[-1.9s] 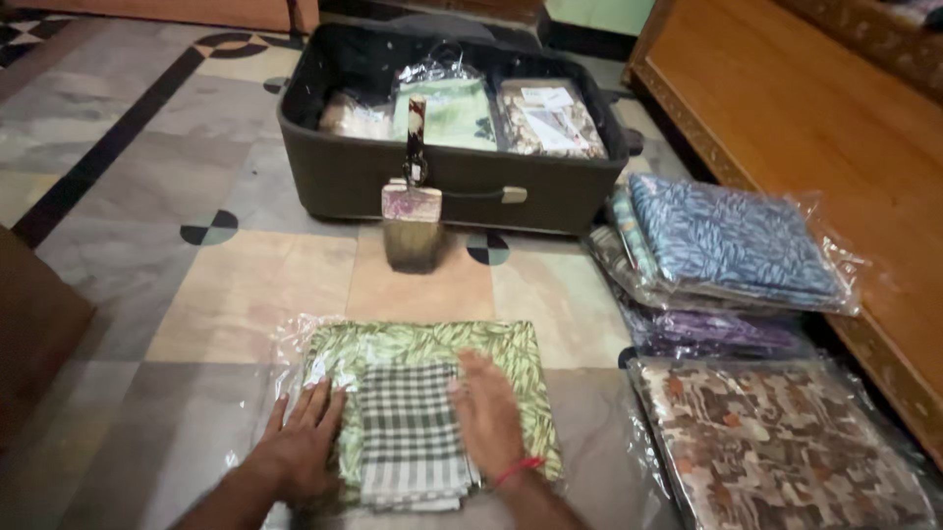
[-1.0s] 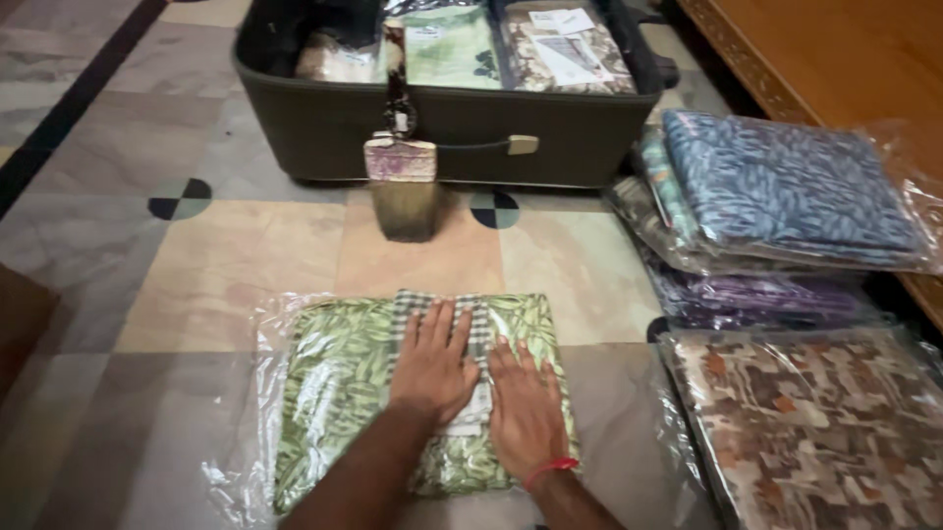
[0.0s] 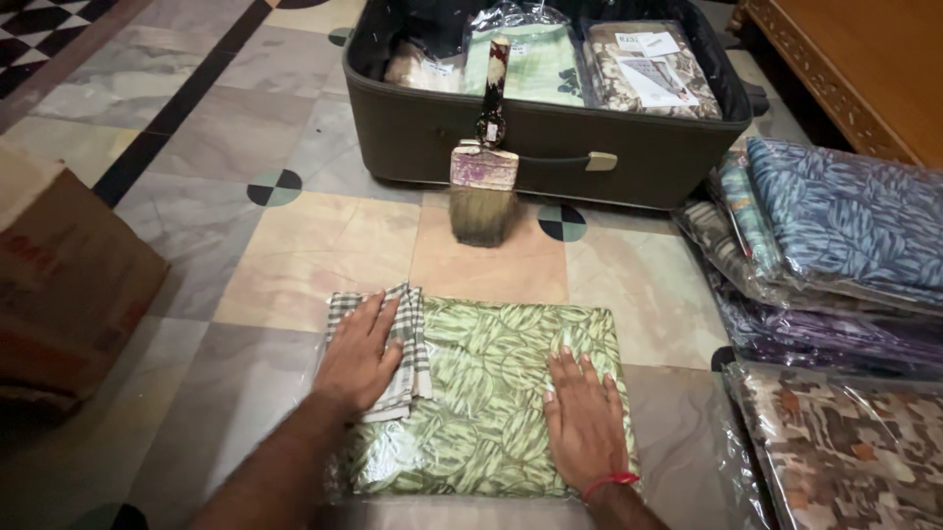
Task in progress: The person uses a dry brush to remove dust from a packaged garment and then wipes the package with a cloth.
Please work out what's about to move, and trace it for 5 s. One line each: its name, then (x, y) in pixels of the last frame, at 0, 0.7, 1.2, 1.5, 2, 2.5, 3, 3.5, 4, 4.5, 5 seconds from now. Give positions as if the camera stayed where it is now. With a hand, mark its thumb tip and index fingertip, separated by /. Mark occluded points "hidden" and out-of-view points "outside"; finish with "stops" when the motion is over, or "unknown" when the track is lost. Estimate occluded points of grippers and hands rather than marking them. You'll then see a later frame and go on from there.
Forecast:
green and white checked cloth: (377, 350) (395, 434) (396, 360) (393, 341) (393, 427) (397, 421) (430, 453) (379, 452) (510, 451) (597, 457) (406, 457)
left hand: (399, 343)/(393, 298) (429, 432)/(420, 369) (425, 360)/(418, 306) (420, 338)/(408, 289) (427, 421)/(415, 364) (349, 423)/(340, 407) (350, 436)/(347, 445) (342, 456)/(338, 449) (338, 454)/(331, 446) (340, 458)/(338, 448) (314, 473)/(308, 415)
right hand: (551, 397)/(554, 356) (471, 400)/(477, 352) (470, 400)/(478, 353) (468, 401)/(478, 352) (469, 403)/(476, 357) (337, 434)/(360, 378) (379, 479)/(398, 414) (321, 480)/(334, 417) (461, 465)/(479, 409) (551, 452)/(585, 412) (360, 464)/(378, 408)

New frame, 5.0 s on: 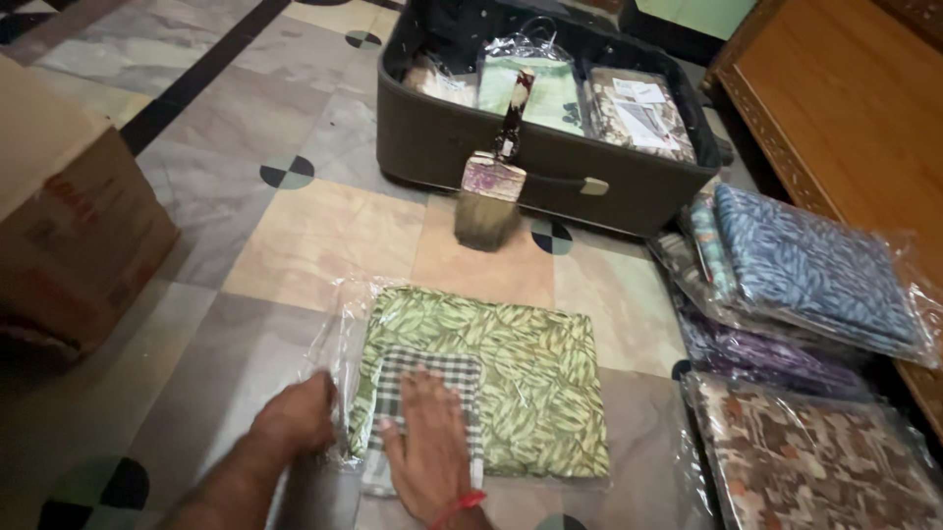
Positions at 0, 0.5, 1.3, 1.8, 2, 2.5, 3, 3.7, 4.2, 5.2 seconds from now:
green and white checked cloth: (426, 421) (429, 408) (429, 329) (457, 413) (457, 413) (467, 358) (567, 343) (487, 415) (485, 340) (489, 400)
left hand: (329, 435)/(324, 382) (364, 478)/(371, 357) (366, 476)/(373, 352) (368, 475)/(378, 349) (387, 450)/(392, 336) (396, 445)/(407, 319) (398, 443)/(411, 316) (393, 445)/(405, 319) (394, 442)/(404, 318) (445, 433)/(427, 336)
right hand: (387, 423)/(403, 376) (384, 400)/(406, 351) (391, 312)/(410, 274) (417, 404)/(436, 356) (420, 406)/(439, 358) (437, 338)/(457, 299) (538, 320)/(558, 290) (446, 397)/(468, 353) (445, 322)/(462, 283) (499, 379)/(489, 355)

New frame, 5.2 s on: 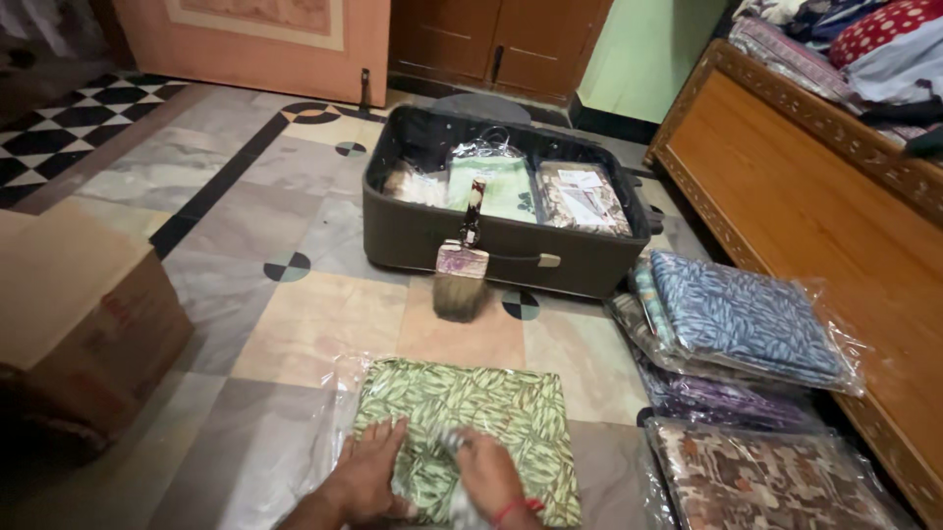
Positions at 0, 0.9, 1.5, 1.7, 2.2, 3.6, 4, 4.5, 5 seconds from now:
green and white checked cloth: (463, 478) (348, 414) (370, 306) (369, 321) stops
left hand: (415, 511)/(397, 419) (344, 395)/(347, 381) (374, 336)/(368, 332) (357, 369)/(347, 358) (319, 447)/(321, 425) (341, 478)/(348, 472) (335, 494)/(328, 467) (354, 503)/(356, 500) (362, 513)/(361, 509)
right hand: (465, 455)/(457, 433) (434, 433)/(445, 399) (432, 449)/(447, 407) (431, 448)/(445, 405) (441, 422)/(443, 401) (353, 423)/(386, 409) (354, 383)/(360, 383) (381, 373)/(388, 379) (364, 369)/(372, 363)

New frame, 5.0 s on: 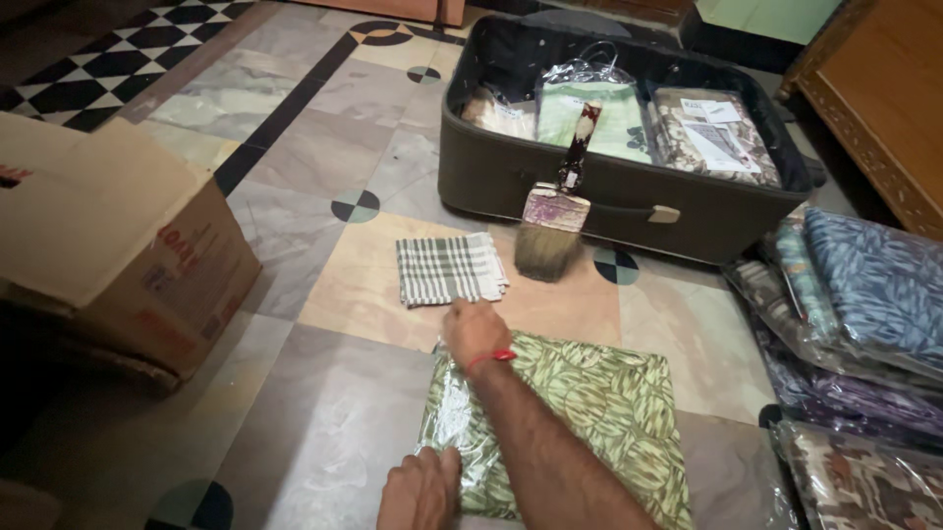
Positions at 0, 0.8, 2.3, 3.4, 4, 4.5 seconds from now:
green leaf-print garment in plastic wrap: (554, 430) (555, 427) (553, 430) (573, 432) (544, 357) (526, 419)
left hand: (442, 474)/(440, 469) (452, 496)/(438, 487) (444, 471)/(406, 445) (521, 452)/(492, 402) (653, 504)/(663, 457) outside/(605, 529)
right hand: (446, 320)/(455, 314) (475, 318)/(486, 312) (449, 369)/(464, 326) (492, 372)/(507, 359) (668, 385)/(652, 366) (628, 439)/(618, 431)

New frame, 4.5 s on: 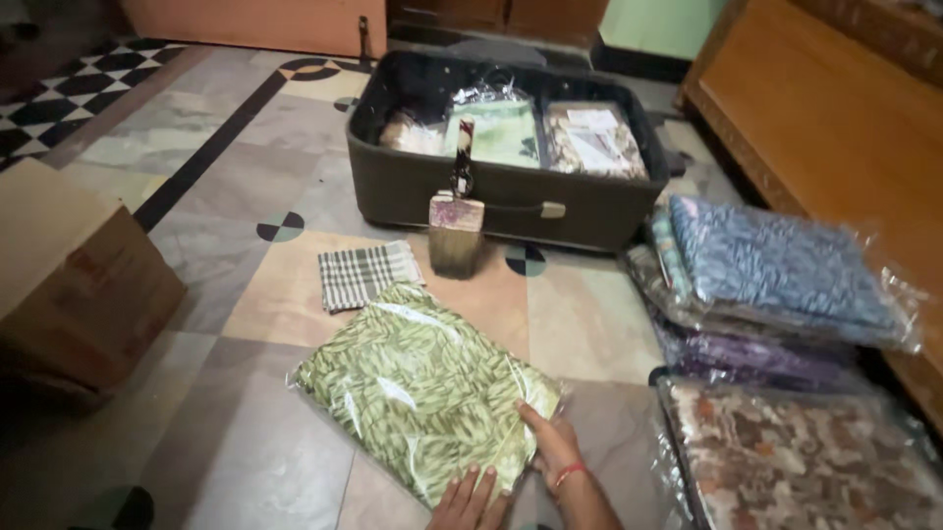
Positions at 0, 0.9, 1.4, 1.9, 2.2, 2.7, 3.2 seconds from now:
green leaf-print garment in plastic wrap: (427, 397) (404, 390) (387, 382) (426, 388) (432, 394) (444, 313) (440, 332)
left hand: (503, 505)/(506, 488) (406, 425)/(397, 409) (390, 431)/(381, 414) (385, 458)/(387, 434) (385, 458)/(387, 431) (398, 448)/(395, 388) (399, 432)/(401, 388)
right hand: (520, 404)/(517, 401) (504, 411)/(495, 405) (490, 404)/(483, 399) (493, 436)/(481, 430) (497, 452)/(486, 436) (456, 435)/(477, 405) (461, 433)/(479, 400)

